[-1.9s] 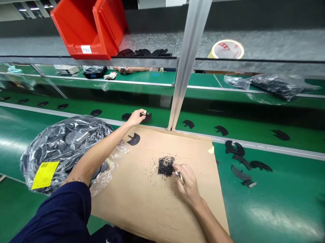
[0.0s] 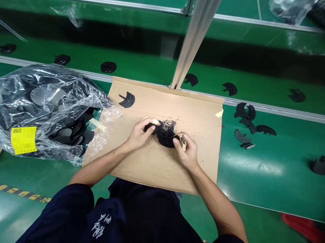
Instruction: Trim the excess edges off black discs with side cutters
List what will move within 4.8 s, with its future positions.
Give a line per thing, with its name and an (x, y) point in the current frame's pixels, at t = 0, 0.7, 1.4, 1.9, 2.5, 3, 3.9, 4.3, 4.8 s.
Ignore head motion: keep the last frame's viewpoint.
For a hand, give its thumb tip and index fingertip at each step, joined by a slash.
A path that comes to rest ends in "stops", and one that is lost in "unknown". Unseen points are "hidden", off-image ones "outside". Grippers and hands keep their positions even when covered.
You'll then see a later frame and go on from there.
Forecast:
side cutters with pale yellow handles: (183, 142) (180, 146) (178, 146) (177, 147) (176, 147) (176, 148) (178, 146) (181, 143) (180, 143)
black notched crescent piece: (167, 139) (166, 137) (165, 136) (165, 136) (166, 137) (165, 138) (165, 141) (164, 147) (163, 148)
flat black disc: (151, 127) (155, 126) (155, 124) (156, 124) (157, 130) (158, 132) (160, 138) (161, 140) (160, 141)
left hand: (156, 124)/(159, 125) (156, 126)/(156, 119) (156, 124)/(158, 119) (157, 123)/(158, 123) (157, 127)/(157, 121) (158, 128)/(158, 126) (162, 134)/(161, 134) (162, 135)/(163, 135) (163, 133)/(163, 138)
right hand: (174, 137)/(173, 138) (171, 140)/(169, 140) (171, 141)/(169, 140) (171, 141)/(168, 140) (170, 142)/(167, 141) (169, 143)/(166, 141) (171, 141)/(168, 140) stops

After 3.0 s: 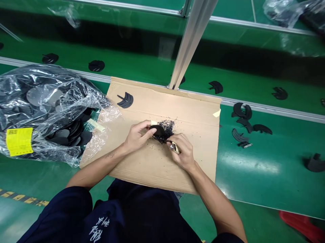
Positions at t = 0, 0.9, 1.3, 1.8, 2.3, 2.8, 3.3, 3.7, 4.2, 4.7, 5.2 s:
side cutters with pale yellow handles: (174, 147) (177, 146) (179, 143) (179, 142) (179, 149) (161, 156) (176, 151) (180, 141) stops
black notched crescent piece: (164, 138) (163, 141) (163, 147) (162, 148) (168, 137) (165, 134) (164, 136) (165, 146) stops
flat black disc: (157, 132) (159, 137) (160, 140) (159, 141) (163, 134) (157, 135) (156, 135) (158, 144) stops
left hand: (156, 128)/(156, 126) (160, 134)/(160, 134) (161, 135)/(162, 135) (161, 133)/(161, 138) (156, 126)/(162, 123) (165, 137)/(165, 126) (162, 137)/(163, 127) (165, 147)/(168, 136) (164, 145)/(166, 137) (166, 144)/(166, 139) (166, 143)/(165, 140)
right hand: (168, 143)/(165, 141) (169, 140)/(166, 139) (169, 138)/(167, 136) (167, 139)/(167, 138) (173, 141)/(172, 139) (162, 145)/(157, 145) (168, 144)/(166, 138) (167, 140)/(171, 138) stops

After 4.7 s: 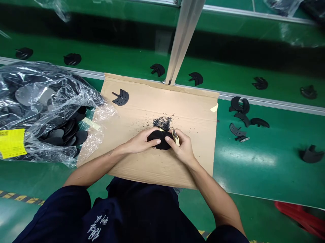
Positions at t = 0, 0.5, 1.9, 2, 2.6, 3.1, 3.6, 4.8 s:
side cutters with pale yellow handles: (176, 138) (177, 138) (178, 137) (179, 137) (179, 137) (178, 138) (176, 139) (174, 147)
right hand: (165, 136)/(167, 136) (165, 136)/(169, 136) (167, 134)/(169, 134) (168, 134)/(170, 133) (167, 133)/(169, 134) (166, 134)/(168, 133) (165, 135)/(167, 135) (166, 142)/(162, 140)

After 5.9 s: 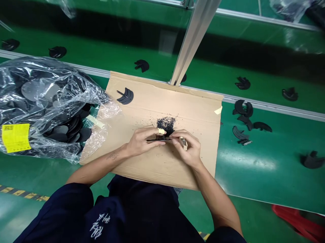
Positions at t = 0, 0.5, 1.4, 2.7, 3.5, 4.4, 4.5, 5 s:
side cutters with pale yellow handles: (183, 142) (174, 142) (177, 140) (174, 141) stops
black notched crescent piece: (164, 140) (163, 142) (161, 135) (165, 134) (164, 139) stops
flat black disc: (155, 140) (157, 142) (155, 134) (159, 132) (158, 137) stops
left hand: (165, 143)/(166, 134) (166, 147)/(166, 141) (165, 138)/(163, 132) (161, 134)/(162, 128) (162, 139)/(165, 134) (165, 142)/(165, 136) stops
right hand: (172, 138)/(170, 136) (171, 138)/(165, 134) (168, 139)/(166, 134) (167, 140)/(166, 129) (172, 137)/(169, 129) (170, 138)/(167, 132) stops

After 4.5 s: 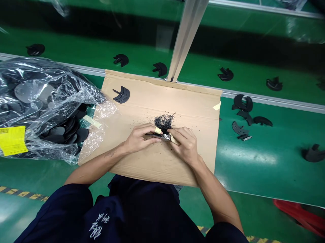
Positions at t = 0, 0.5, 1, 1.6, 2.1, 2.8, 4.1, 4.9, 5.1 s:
right hand: (168, 136)/(165, 130) (168, 136)/(165, 131) (169, 136)/(165, 130) (168, 137)/(165, 132) (168, 137)/(165, 132) (169, 137)/(165, 131) (168, 140)/(165, 134) (166, 138)/(167, 133) (166, 139)/(164, 139)

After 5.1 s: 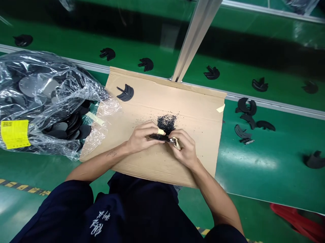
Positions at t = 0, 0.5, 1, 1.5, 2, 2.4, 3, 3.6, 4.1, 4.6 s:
side cutters with pale yellow handles: (175, 142) (175, 143) (173, 145) (177, 146) (176, 146) (176, 144) (172, 141) (186, 142) (181, 150) (176, 140)
flat black disc: (156, 136) (155, 137) (155, 141) (157, 139) (156, 139) (155, 142) (156, 144) (158, 136) (159, 137) (160, 140)
left hand: (165, 141)/(166, 134) (165, 141)/(168, 134) (166, 145)/(165, 138) (165, 142)/(168, 134) (165, 143)/(168, 134) (165, 142)/(170, 134) (162, 139)/(168, 139) (162, 138)/(161, 135) (158, 134)/(168, 131) (162, 139)/(168, 136)
right hand: (169, 140)/(167, 139) (167, 140)/(167, 140) (166, 142)/(166, 141) (171, 141)/(169, 140) (168, 142)/(168, 140) (170, 140)/(168, 139) (171, 136)/(167, 134) (172, 142)/(175, 135) (171, 145)/(170, 144) (173, 137)/(171, 135)

